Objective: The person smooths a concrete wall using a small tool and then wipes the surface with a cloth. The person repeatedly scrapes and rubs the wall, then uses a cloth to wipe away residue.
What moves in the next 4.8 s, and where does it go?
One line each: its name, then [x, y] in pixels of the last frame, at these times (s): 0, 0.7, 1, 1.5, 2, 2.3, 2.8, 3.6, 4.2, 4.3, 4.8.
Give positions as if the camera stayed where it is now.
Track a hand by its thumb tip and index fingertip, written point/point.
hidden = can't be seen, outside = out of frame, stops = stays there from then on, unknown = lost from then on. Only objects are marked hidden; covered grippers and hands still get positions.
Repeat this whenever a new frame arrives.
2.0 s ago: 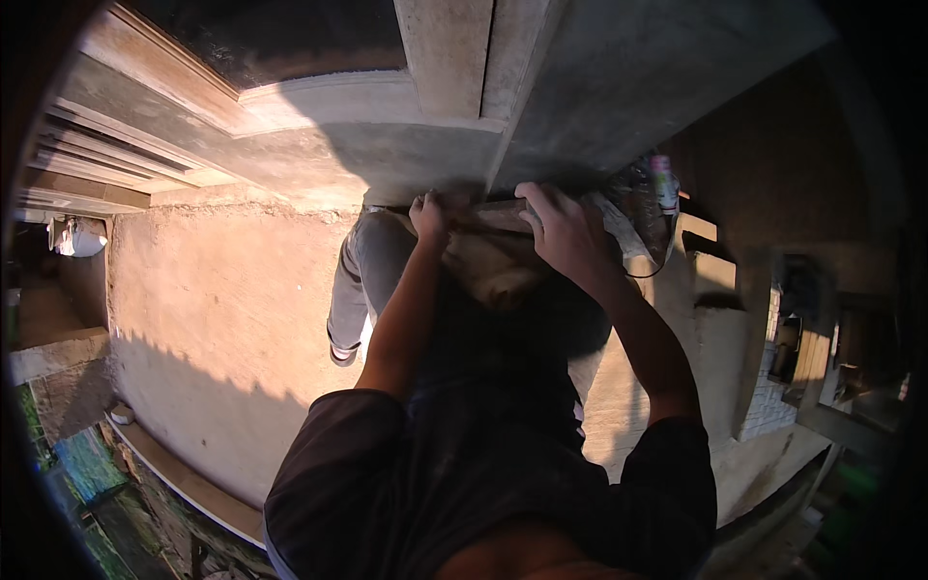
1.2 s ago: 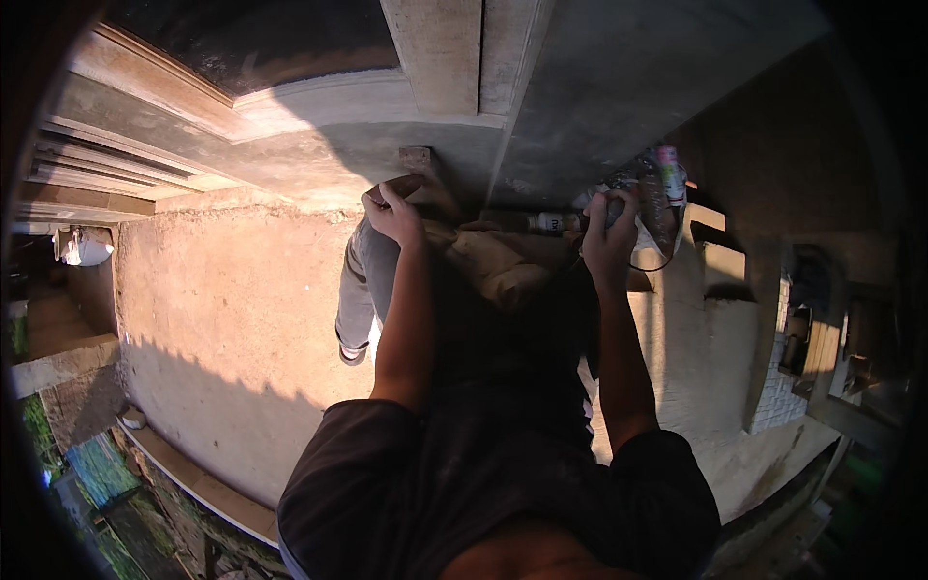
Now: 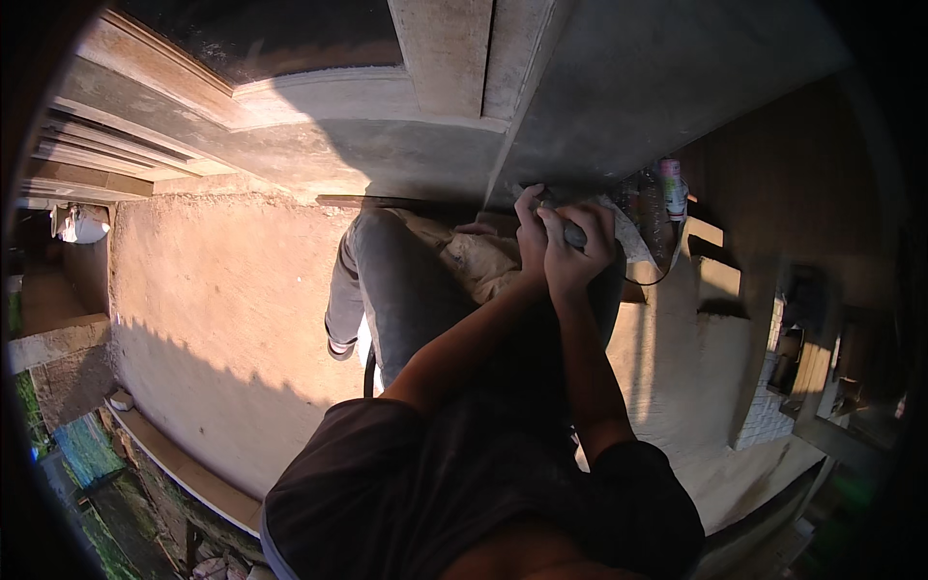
metal scraper with grey handle: [563, 225] [549, 225] [538, 205] [538, 227] [529, 210] [544, 233] [536, 225] [549, 237] [520, 225] [517, 228] [522, 204]
left hand: [563, 210]/[544, 203] [577, 225]/[566, 229] [565, 242]/[556, 233] [559, 237]/[554, 222] [555, 244]/[553, 231] [565, 241]/[563, 229] [555, 245]/[555, 228] [557, 253]/[560, 239] [548, 216]/[532, 229] [547, 214]/[531, 227] [556, 229]/[544, 235]
right hand: [541, 211]/[559, 212] [579, 285]/[575, 276] [547, 237]/[552, 236] [551, 239]/[561, 241] [540, 245]/[551, 245] [578, 294]/[586, 283] [539, 255]/[557, 251] [547, 267]/[559, 258] [508, 263]/[522, 251] [505, 284]/[520, 275] [493, 249]/[509, 258]

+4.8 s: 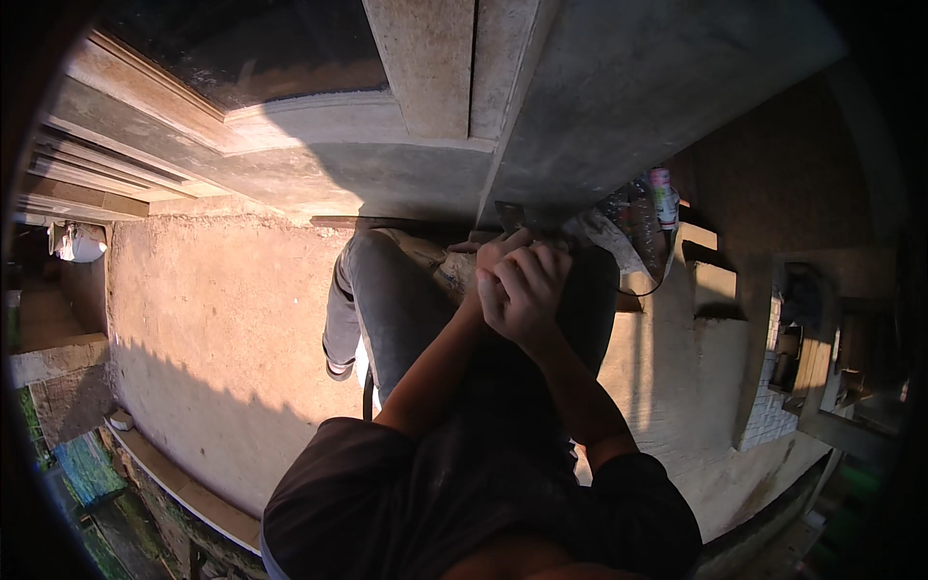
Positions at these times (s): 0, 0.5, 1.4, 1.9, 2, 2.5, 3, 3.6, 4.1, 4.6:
metal scraper with grey handle: [513, 222] [512, 226] [514, 247] [512, 237] [513, 243] [516, 244] [514, 247] [514, 251] [510, 225] [519, 250]
left hand: [548, 245]/[536, 252] [546, 246]/[537, 246] [536, 259]/[535, 248] [537, 255]/[533, 245] [537, 255]/[532, 246] [535, 258]/[533, 248] [534, 254]/[528, 245] [533, 251]/[529, 244] stops
right hand: [485, 269]/[501, 277] [497, 269]/[508, 276] [505, 303]/[521, 315] [503, 281]/[517, 294] [511, 287]/[526, 301] [515, 295]/[530, 309] [493, 294]/[512, 291] [489, 304]/[514, 285] [507, 251]/[579, 190] [539, 297]/[608, 231]

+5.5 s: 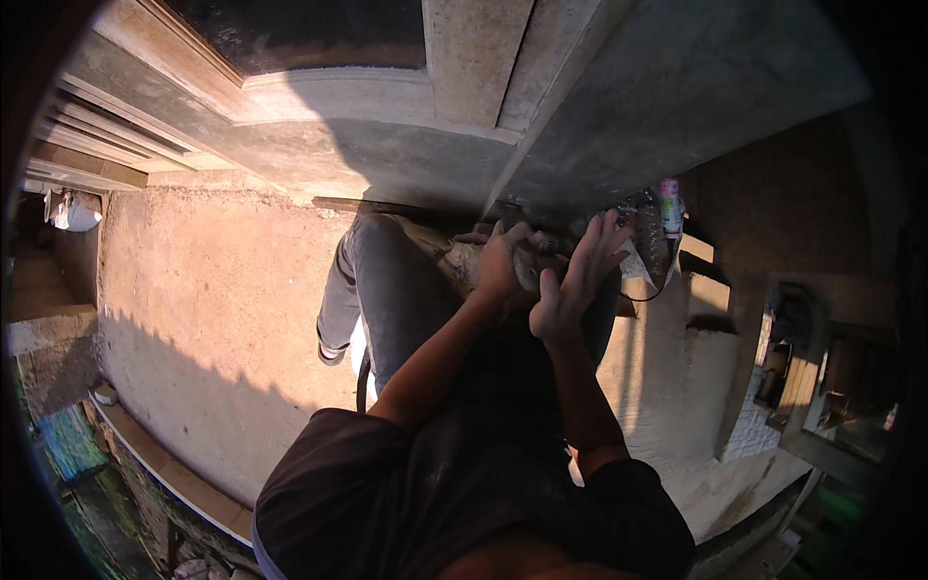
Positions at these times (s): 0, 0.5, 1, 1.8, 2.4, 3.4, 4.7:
metal scraper with grey handle: [518, 249] [505, 242] [509, 244] [510, 249] [512, 237] [533, 273] [495, 244]
white bottle with green label: [542, 241] [542, 241] [542, 241] [542, 241] [542, 241] hidden [606, 227]
left hand: [539, 242]/[530, 242] [529, 226]/[518, 235] [532, 228]/[521, 236] [530, 236]/[524, 235] [534, 232]/[525, 231] [536, 276]/[540, 254] [510, 246]/[506, 233]
right hand: [549, 268]/[595, 214] [544, 270]/[585, 222] [547, 281]/[602, 224] [552, 265]/[590, 220] [519, 255]/[567, 198] [523, 290]/[543, 255] [599, 237]/[620, 214]

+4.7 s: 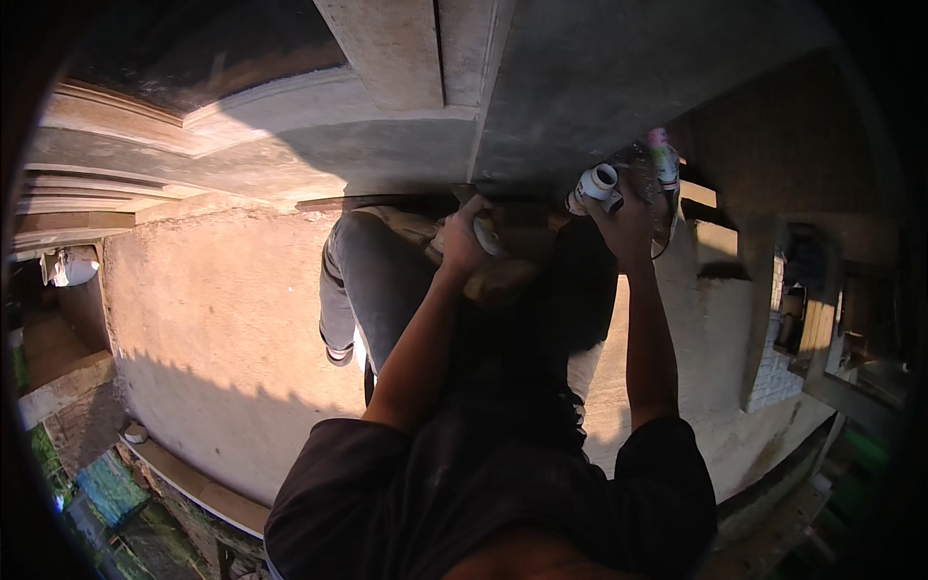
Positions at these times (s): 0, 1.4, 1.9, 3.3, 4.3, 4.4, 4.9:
metal scraper with grey handle: [478, 222] [534, 198] [547, 204] [543, 197] [553, 212] [547, 209] [533, 195]
white bottle with green label: [593, 188] [635, 167] stops
left hand: [495, 222]/[489, 209] [563, 229]/[558, 216] [577, 222]/[567, 208] [576, 228]/[567, 208] [575, 235]/[570, 215] [572, 233]/[568, 213] [565, 223]/[560, 207]
right hand: [589, 199]/[608, 172] [547, 222]/[546, 229] [578, 212]/[570, 235] [580, 218]/[601, 200] [569, 237]/[590, 220] [569, 227]/[588, 212] [570, 226]/[586, 202]

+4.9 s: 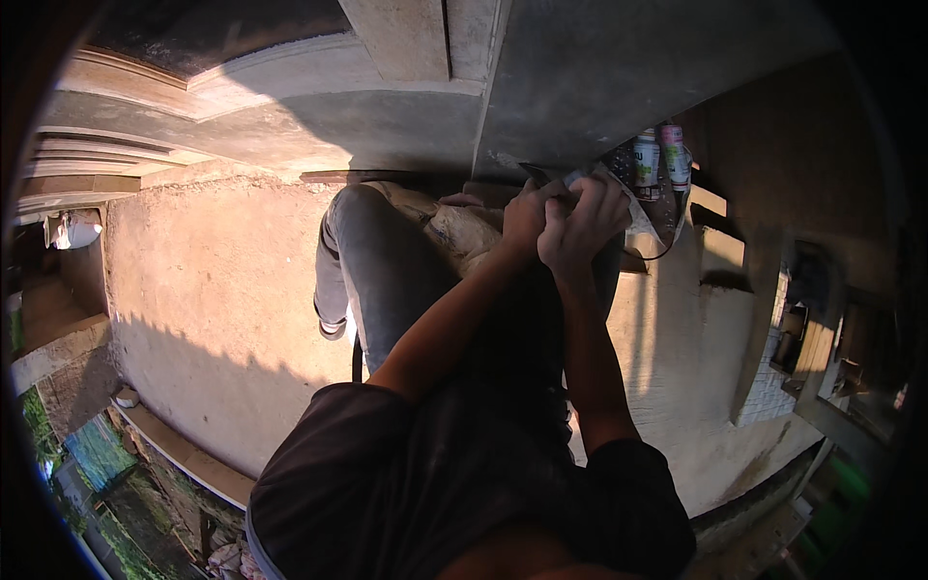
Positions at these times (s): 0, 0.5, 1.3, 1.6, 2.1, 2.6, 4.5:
metal scraper with grey handle: [539, 180] [538, 176] [562, 197] [540, 171] [548, 206] [558, 211] [543, 200]
left hand: [570, 211]/[566, 194] [569, 213]/[566, 196] [576, 199]/[570, 185] [578, 201]/[574, 183] [556, 225]/[561, 206] [558, 230]/[567, 207] [546, 187]/[533, 189]
right hand: [573, 212]/[592, 190] [553, 202]/[593, 189] [607, 187]/[637, 179] [582, 179]/[617, 172] [555, 249]/[568, 224] [566, 243]/[576, 221] [551, 223]/[556, 217]

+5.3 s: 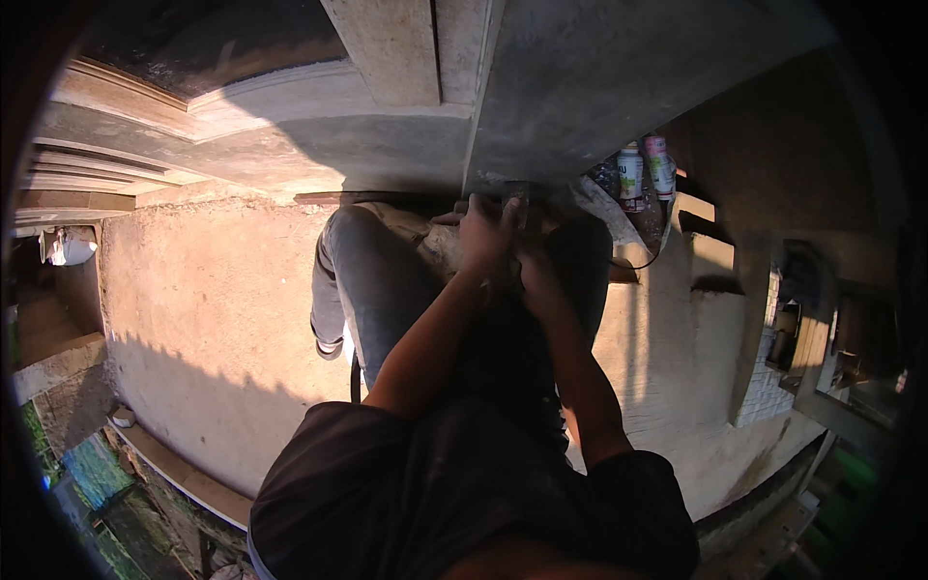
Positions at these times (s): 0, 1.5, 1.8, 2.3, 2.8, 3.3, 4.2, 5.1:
metal scraper with grey handle: [519, 215] [516, 193] [516, 193] [509, 194] [509, 189] [501, 194] [504, 199] [521, 199]
left hand: [517, 200]/[496, 204] [527, 200]/[528, 203] [523, 191]/[523, 201] [518, 204]/[514, 194] [525, 199]/[526, 192] [517, 204]/[516, 191] [518, 201]/[528, 196] [536, 198]/[542, 198]
right hand: [516, 238]/[504, 234] [527, 229]/[531, 215] [522, 234]/[526, 225] [512, 231]/[523, 225] [515, 221]/[525, 217] [499, 212]/[507, 205] [508, 228]/[521, 221] [529, 223]/[540, 221]

